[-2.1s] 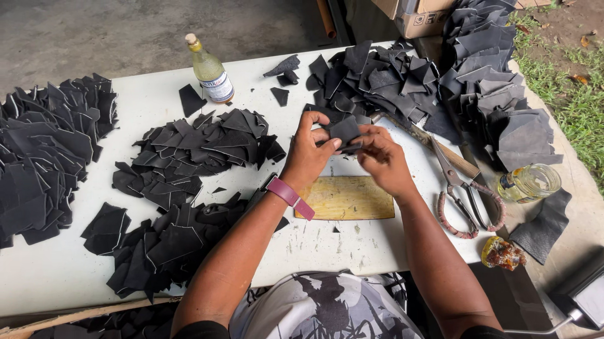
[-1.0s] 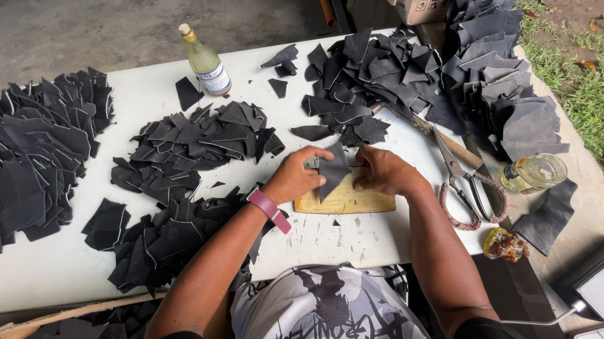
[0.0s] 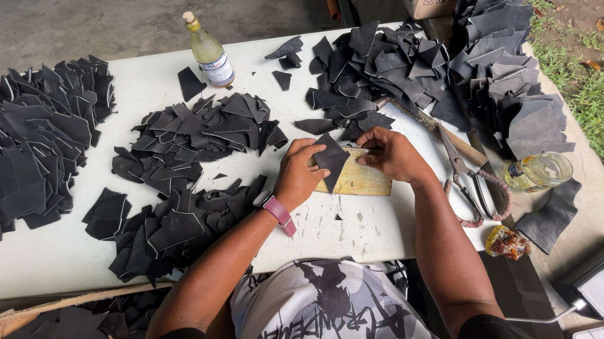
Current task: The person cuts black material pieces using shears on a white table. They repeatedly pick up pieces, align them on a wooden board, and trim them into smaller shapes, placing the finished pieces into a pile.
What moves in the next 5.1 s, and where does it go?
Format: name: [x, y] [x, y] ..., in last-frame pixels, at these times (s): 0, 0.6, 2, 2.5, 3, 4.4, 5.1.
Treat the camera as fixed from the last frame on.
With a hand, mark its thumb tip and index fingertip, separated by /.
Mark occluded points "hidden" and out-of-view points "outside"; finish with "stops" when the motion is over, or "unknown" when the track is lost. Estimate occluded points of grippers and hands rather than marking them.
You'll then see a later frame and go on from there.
black leather piece, angular: [331, 160] [334, 171] [336, 166] [336, 166] [334, 167] [338, 182] [340, 186]
left hand: [327, 171]/[325, 147] [321, 181]/[337, 164] [321, 188]/[335, 157] [330, 178]/[332, 145] [321, 186]/[330, 138] [323, 176]/[338, 166] [328, 184]/[339, 150]
right hand: [358, 163]/[359, 145] [358, 166]/[358, 146] [351, 161]/[360, 145] [350, 159]/[360, 144] [349, 161]/[358, 147] [357, 165]/[351, 144] [350, 183]/[346, 143]

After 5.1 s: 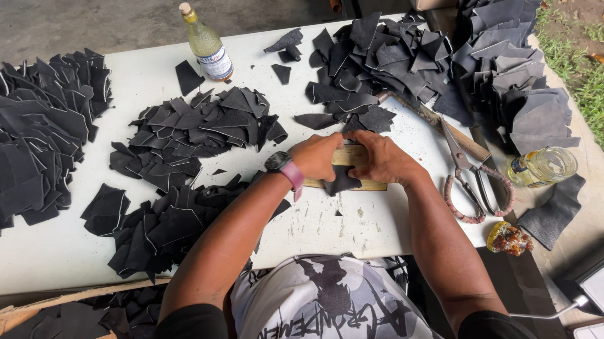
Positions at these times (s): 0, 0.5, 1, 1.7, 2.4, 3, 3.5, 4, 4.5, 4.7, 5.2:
black leather piece, angular: [342, 180] [330, 169] [335, 175] [328, 170] [327, 170] [328, 172] [330, 172] [325, 153] hidden hidden hidden
black leather piece, long and pointed: [315, 121] [315, 121] [315, 121] [315, 121] [315, 121] [315, 121] [315, 121] [315, 121] [315, 121] [317, 127] [334, 171]
left hand: [330, 177]/[341, 143] [318, 157]/[310, 133] [326, 177]/[311, 162] [325, 182]/[312, 158] [318, 181]/[313, 160] [318, 183]/[316, 161] [318, 183]/[317, 161] [327, 160]/[328, 140] [212, 131]/[200, 108] [221, 122]/[203, 96] [330, 165]/[326, 134]
right hand: [352, 177]/[348, 136] [344, 184]/[345, 139] [344, 183]/[345, 139] [349, 185]/[345, 143] [348, 186]/[346, 145] [349, 186]/[347, 146] [350, 183]/[349, 164] [354, 167]/[355, 149] [374, 122]/[372, 112] [341, 136]/[338, 120] [346, 153]/[345, 143]

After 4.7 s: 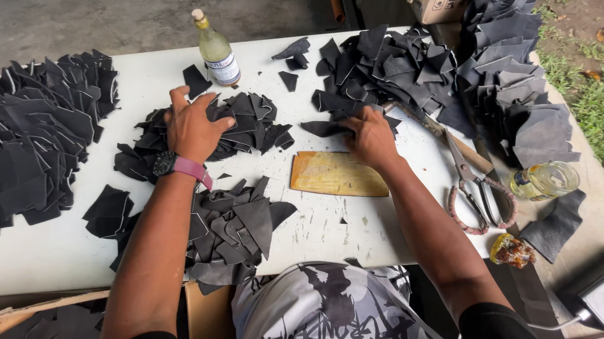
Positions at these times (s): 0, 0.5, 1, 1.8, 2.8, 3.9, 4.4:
black leather piece, long and pointed: [324, 128] [340, 173] [332, 158] [336, 174] [340, 160] stops
left hand: [228, 121]/[211, 95] [335, 166]/[332, 136] [324, 150]/[320, 138] [330, 175]/[325, 154] [332, 176]/[340, 138] [333, 179]/[340, 137] [330, 176]/[334, 141]
right hand: [346, 138]/[344, 122] [352, 155]/[350, 144] [338, 164]/[346, 137] [347, 186]/[356, 148] [352, 151]/[350, 140] [359, 150]/[358, 117] [359, 153]/[356, 118]

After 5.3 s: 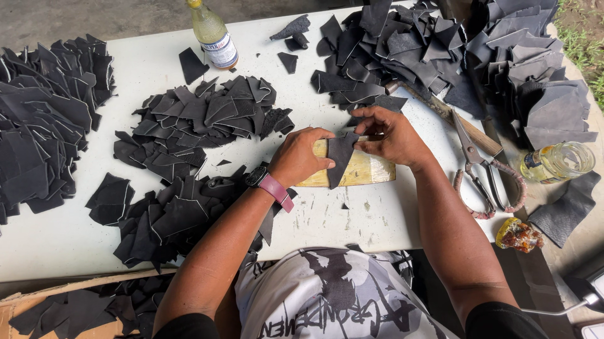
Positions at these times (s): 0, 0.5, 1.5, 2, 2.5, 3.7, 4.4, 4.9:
black leather piece, long and pointed: [340, 156] [340, 157] [335, 125] [345, 87] [354, 87] [277, 180] hidden hidden
black leather piece, broad and tapered: hidden hidden hidden hidden hidden hidden [361, 104] [346, 143]
shears with wrapped handles: [474, 157] [474, 157] [484, 171] [372, 175] [372, 166] [453, 158] [449, 163] [449, 163]
left hand: [332, 165]/[331, 138] [332, 166]/[330, 137] [331, 138]/[333, 113] [349, 115]/[342, 66] [359, 119]/[357, 68] [277, 191]/[282, 172] [285, 158]/[271, 134] [350, 134]/[332, 107]
right hand: [357, 150]/[353, 116] [356, 152]/[350, 119] [481, 196]/[501, 179] [354, 192]/[356, 187] [355, 181]/[358, 195] [446, 179]/[468, 170] [369, 104]/[378, 98] [351, 157]/[358, 152]

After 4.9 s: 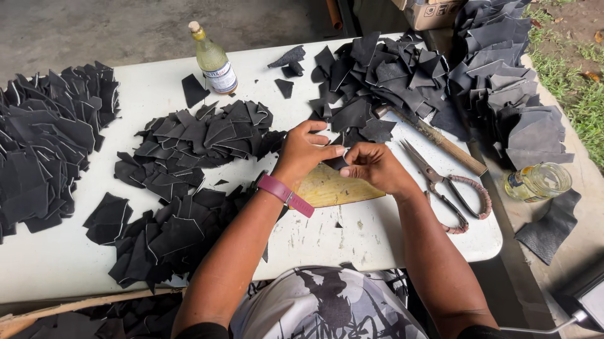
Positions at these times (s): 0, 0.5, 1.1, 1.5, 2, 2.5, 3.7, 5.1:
black leather piece, broad and tapered: [338, 157] [343, 154] [319, 151] [325, 150] [340, 169] [333, 175] [335, 186] [345, 171]
left hand: [341, 149]/[324, 124] [333, 149]/[336, 148] [315, 150]/[306, 139] [326, 155]/[321, 141] [340, 192]/[337, 169] [327, 170]/[317, 158] [333, 171]/[321, 157] [345, 167]/[345, 153]
right hand: [343, 170]/[350, 166] [339, 162]/[338, 145] [344, 170]/[343, 154] [337, 159]/[340, 148] [341, 165]/[346, 149] [351, 193]/[346, 183] [349, 209]/[349, 192] [367, 189]/[367, 185]

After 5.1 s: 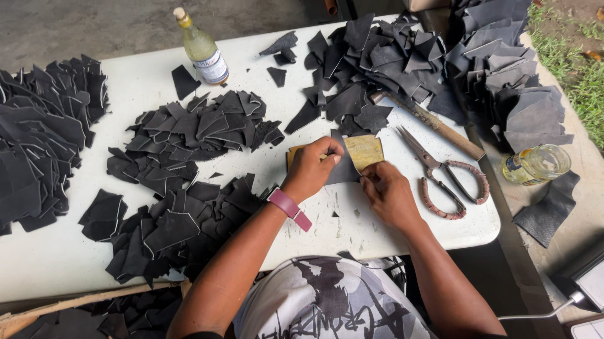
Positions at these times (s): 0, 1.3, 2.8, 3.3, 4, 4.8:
black leather piece, broad and tapered: [341, 164] [311, 100] [329, 119] [329, 121] [356, 144] [324, 163]
shears with wrapped handles: [430, 164] [385, 171] [353, 170] [351, 168] [370, 153] [436, 160]
left hand: [341, 160]/[340, 145] [328, 118]/[318, 73] [344, 137]/[341, 95] [344, 143]/[339, 98] [367, 168]/[365, 124] [321, 168]/[329, 147]
right hand: [363, 182]/[364, 178] [355, 193]/[370, 193] [336, 187]/[342, 195] [336, 188]/[340, 200] [352, 177]/[352, 180] [437, 181]/[456, 161]

